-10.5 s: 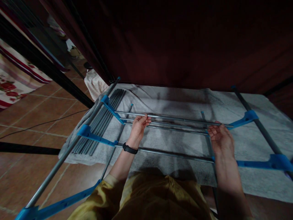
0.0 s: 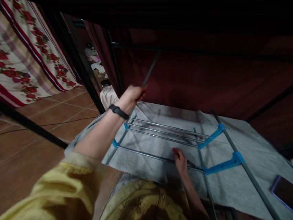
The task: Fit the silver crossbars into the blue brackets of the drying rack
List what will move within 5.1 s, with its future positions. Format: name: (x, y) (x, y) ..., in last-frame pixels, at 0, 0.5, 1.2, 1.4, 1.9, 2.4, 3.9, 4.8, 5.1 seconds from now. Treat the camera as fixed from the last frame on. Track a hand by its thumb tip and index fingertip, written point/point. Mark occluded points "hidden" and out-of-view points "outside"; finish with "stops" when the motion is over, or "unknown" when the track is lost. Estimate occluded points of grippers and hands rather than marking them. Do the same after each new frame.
drying rack with blue brackets: (158, 158) (158, 158) (160, 156) (161, 146) (161, 145) stops
silver crossbar: (168, 127) (168, 127) (165, 126) (167, 120) (167, 118) stops
silver crossbar: (147, 78) (150, 108) (135, 99) (136, 93) (140, 96) (152, 105) (155, 141) stops
left hand: (147, 85)/(145, 94) (130, 130)/(130, 128) (128, 120)/(120, 115) (129, 115)/(124, 110) (132, 115)/(127, 110) (140, 127)/(139, 123) (127, 139)/(130, 136) (117, 132)/(109, 126) (119, 139)/(114, 136)
right hand: (175, 155)/(173, 150) (203, 150)/(210, 149) (207, 140)/(208, 142) (210, 135)/(211, 136) (206, 132)/(207, 132) (196, 136)/(206, 132) (193, 148)/(198, 147) stops

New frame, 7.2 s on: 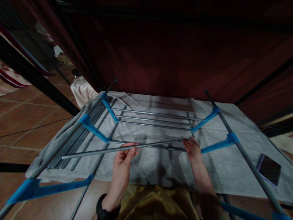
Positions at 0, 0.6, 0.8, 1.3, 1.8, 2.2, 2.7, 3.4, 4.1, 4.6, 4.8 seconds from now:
silver crossbar: (140, 146) (130, 147) (126, 148) (119, 143) (116, 122) (159, 102) (151, 142) (151, 148) (150, 148) (147, 146) (147, 146)
left hand: (135, 148)/(132, 145) (139, 147)/(135, 143) (140, 148)/(133, 141) (145, 151)/(141, 144) (145, 153)/(142, 144) (126, 151)/(128, 149) (121, 159)/(128, 152) (126, 156)/(130, 153) (128, 156)/(131, 152) (127, 153)/(129, 150) (129, 152)/(131, 149)
right hand: (188, 140)/(191, 138) (180, 142)/(181, 139) (175, 143)/(174, 141) (157, 156)/(157, 154) (149, 161)/(149, 159) (164, 147)/(161, 146) (178, 140)/(178, 135) (184, 139)/(186, 139) stops

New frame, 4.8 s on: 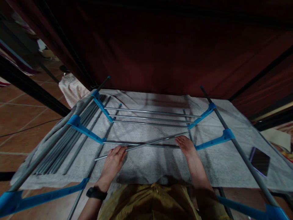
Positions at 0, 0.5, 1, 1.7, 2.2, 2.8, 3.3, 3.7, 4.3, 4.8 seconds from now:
silver crossbar: (144, 145) (145, 143) (144, 142) (143, 140) (141, 143) (146, 150) (150, 156) (146, 156) (148, 160) (148, 160)
left hand: (125, 152)/(128, 149) (128, 151)/(131, 146) (127, 151)/(129, 147) (127, 150)/(128, 144) (119, 152)/(124, 149) (116, 157)/(119, 155) (113, 160)/(124, 156) (116, 159)/(123, 157) (106, 119)/(97, 112) (107, 112)/(106, 107)
right hand: (181, 136)/(182, 137) (178, 138)/(180, 135) (177, 138)/(179, 135) (178, 138)/(178, 135) (179, 137)/(179, 134) (185, 144)/(185, 142) (185, 160)/(183, 162) (179, 159)/(177, 159) (160, 120)/(156, 114) (150, 117)/(149, 114)

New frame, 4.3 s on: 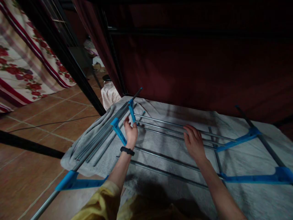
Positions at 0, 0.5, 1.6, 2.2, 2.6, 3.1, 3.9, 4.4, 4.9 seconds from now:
drying rack with blue brackets: (174, 161) (167, 158) (168, 159) (168, 159) (168, 159) (169, 160) (171, 158) (173, 154) (174, 152)
silver crossbar: (181, 126) (178, 126) (180, 125) (180, 126) (180, 126) (178, 125) (176, 124) (178, 121) (180, 119)
left hand: (134, 123)/(129, 116) (135, 117)/(135, 113) stops
right hand: (186, 134)/(182, 128) (175, 129)/(173, 126) (175, 128)/(174, 125) (175, 128)/(174, 125) (175, 127)/(173, 125) (177, 130)/(176, 122) (227, 144)/(227, 142) (226, 138)/(227, 137) (226, 137)/(227, 136)

